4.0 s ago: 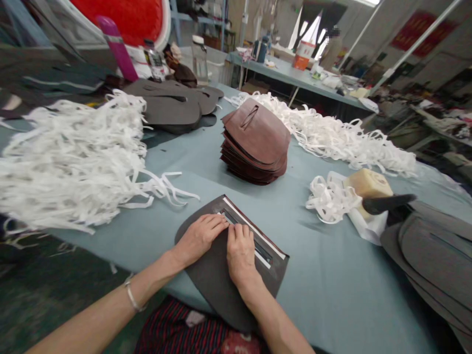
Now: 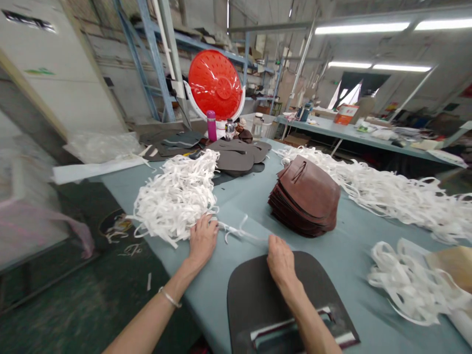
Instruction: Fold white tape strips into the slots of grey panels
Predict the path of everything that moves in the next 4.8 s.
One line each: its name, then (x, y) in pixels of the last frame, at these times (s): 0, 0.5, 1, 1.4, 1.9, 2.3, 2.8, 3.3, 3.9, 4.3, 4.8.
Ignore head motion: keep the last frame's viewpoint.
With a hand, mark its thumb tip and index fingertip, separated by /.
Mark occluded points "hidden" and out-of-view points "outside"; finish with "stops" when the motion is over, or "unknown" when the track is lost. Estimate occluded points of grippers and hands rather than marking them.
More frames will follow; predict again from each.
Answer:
grey slotted panel with brown reverse: (288, 305) (283, 314) (272, 302) (272, 302) (290, 295) (289, 289) stops
narrow white tape strip: (240, 232) (279, 255) (284, 268) (308, 294) (313, 303) (292, 320) (274, 319) (273, 317) (277, 316) (279, 318) (272, 305)
left hand: (216, 229)/(220, 225) (241, 276)/(245, 263) (253, 235)/(255, 235) (230, 210)/(236, 199) (272, 268)/(279, 259) (277, 304)/(274, 316) (241, 289)/(241, 296) (238, 283)/(238, 288) (240, 284)/(242, 285) (244, 316)/(255, 294) (246, 303)/(259, 288)
right hand: (277, 247)/(269, 247) (319, 278)/(313, 278) (324, 299)/(316, 296) (334, 314)/(326, 305) (331, 325)/(325, 329) (324, 341)/(313, 338) (315, 353)/outside (316, 351)/outside (319, 351)/outside outside (308, 343)/(298, 326)

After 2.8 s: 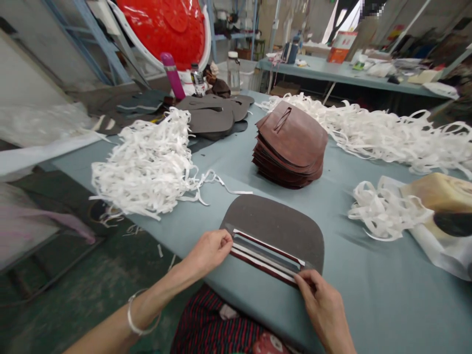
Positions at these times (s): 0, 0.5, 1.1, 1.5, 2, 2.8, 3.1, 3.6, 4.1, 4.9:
narrow white tape strip: (263, 259) (263, 257) (266, 256) (268, 257) (262, 249) (255, 239) (248, 238) (250, 241) (263, 253) (261, 251)
left hand: (230, 242)/(231, 248) (227, 238)/(229, 242) (229, 238)/(231, 238) (236, 261)/(245, 244) (237, 252)/(248, 238) (237, 240)/(238, 227) (237, 241)/(238, 228) (237, 240)/(240, 226) (240, 241)/(243, 227) (245, 273)/(258, 258)
right hand: (298, 276)/(298, 282) (299, 274)/(299, 281) (302, 273)/(302, 281) (307, 277)/(306, 284) (293, 270)/(285, 260) (284, 251)/(282, 256) (262, 239)/(258, 243) (267, 259)/(258, 247) (297, 293)/(286, 275) (265, 280)/(258, 263)

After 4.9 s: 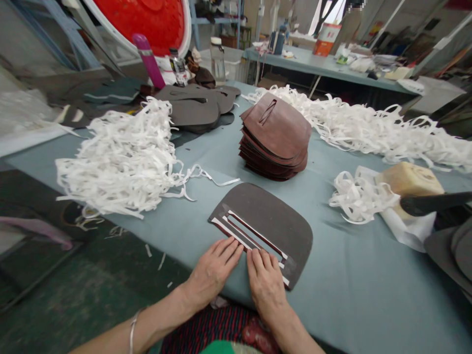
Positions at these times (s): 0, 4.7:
grey slotted panel with brown reverse: (262, 231) (281, 122)
left hand: (234, 263)/(246, 248) (425, 284)/(385, 244)

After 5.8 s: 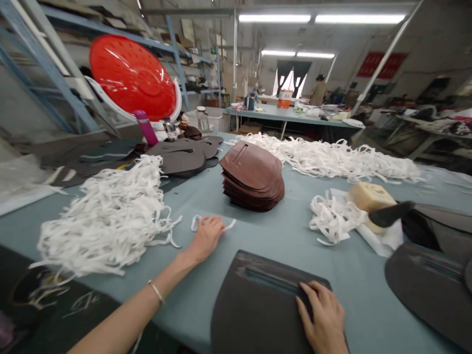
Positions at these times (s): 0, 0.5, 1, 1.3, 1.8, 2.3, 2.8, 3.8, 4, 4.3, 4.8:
grey slotted panel with brown reverse: (269, 310) (257, 319) (254, 318) (250, 309) (250, 309) (247, 307) (250, 307) (253, 313) (250, 310) stops
narrow white tape strip: (221, 228) (253, 264) (269, 264) (252, 256) (245, 293) (249, 308) (249, 308) (249, 308) (249, 308) (246, 310) (254, 288)
left hand: (223, 229)/(225, 231) (229, 255)/(230, 258) (225, 278)/(229, 262) (259, 286)/(266, 276) (228, 261)/(228, 264) (233, 256)/(230, 249) (222, 261)/(226, 260) (225, 260)/(225, 245) (220, 272)/(220, 256) (220, 309)/(217, 316) (226, 277)/(229, 278)
right hand: (306, 294)/(307, 281) (278, 274)/(274, 280) (290, 286)/(286, 290) (272, 290)/(266, 293) (278, 301)/(275, 308) (300, 283)/(312, 279) (309, 284)/(302, 279) (305, 290)/(309, 279) (300, 294)/(311, 283) (274, 330)/(277, 340) (288, 299)/(285, 304)

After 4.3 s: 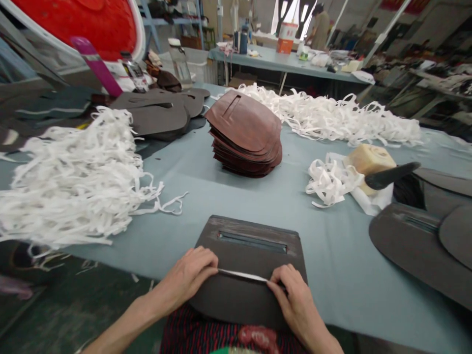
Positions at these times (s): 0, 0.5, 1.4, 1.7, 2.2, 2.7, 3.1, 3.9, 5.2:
grey slotted panel with brown reverse: (249, 271) (249, 271) (249, 271) (249, 271) (249, 271) (249, 271) (249, 271) (229, 261) (235, 263)
narrow white tape strip: (243, 275) (251, 255) (250, 246) (250, 246) (252, 246) (250, 239) (238, 234) (236, 226) (247, 236)
left hand: (216, 271)/(214, 276) (221, 243)/(225, 243) (214, 240)/(215, 243) (214, 239)/(216, 242) (225, 265)/(233, 243) (228, 252)/(233, 234) (239, 251)/(244, 237) (209, 218)/(209, 210) (216, 227)/(225, 220)
right hand: (269, 283)/(271, 290) (284, 259)/(280, 262) (283, 252)/(284, 261) (283, 251)/(285, 260) (291, 256)/(289, 261) (283, 253)/(275, 247) (260, 248)/(252, 245) (257, 237)/(256, 241) (276, 268)/(267, 256)

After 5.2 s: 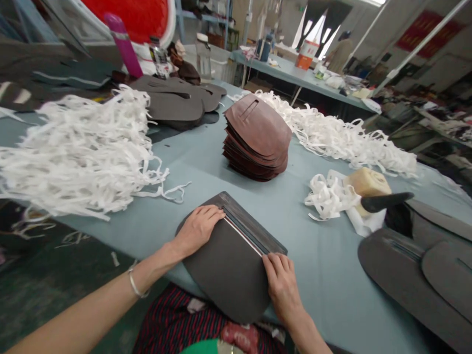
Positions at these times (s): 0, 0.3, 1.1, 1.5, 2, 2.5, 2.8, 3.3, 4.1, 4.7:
grey slotted panel with brown reverse: (231, 259) (228, 257) (243, 246) (237, 271) stops
narrow white tape strip: (243, 236) (243, 239) (247, 249) stops
wide white tape strip: hidden hidden (351, 214) (315, 208) (262, 216) (253, 232) (254, 230) stops
left hand: (217, 222)/(226, 216) (217, 223)/(227, 218) (242, 233)/(244, 228) (304, 221)/(310, 209) (257, 204)/(251, 191) (225, 212)/(224, 217) (221, 210)/(219, 214) (223, 208)/(219, 213) (216, 224)/(236, 214) (217, 224)/(238, 218)
right hand: (269, 270)/(261, 258) (275, 270)/(265, 265) (350, 215)/(345, 214) (314, 215)/(309, 215) (284, 244)/(279, 246) (283, 247)/(282, 257) (288, 248)/(285, 257) (289, 247)/(286, 255) (293, 250)/(291, 255) (291, 251)/(289, 256)

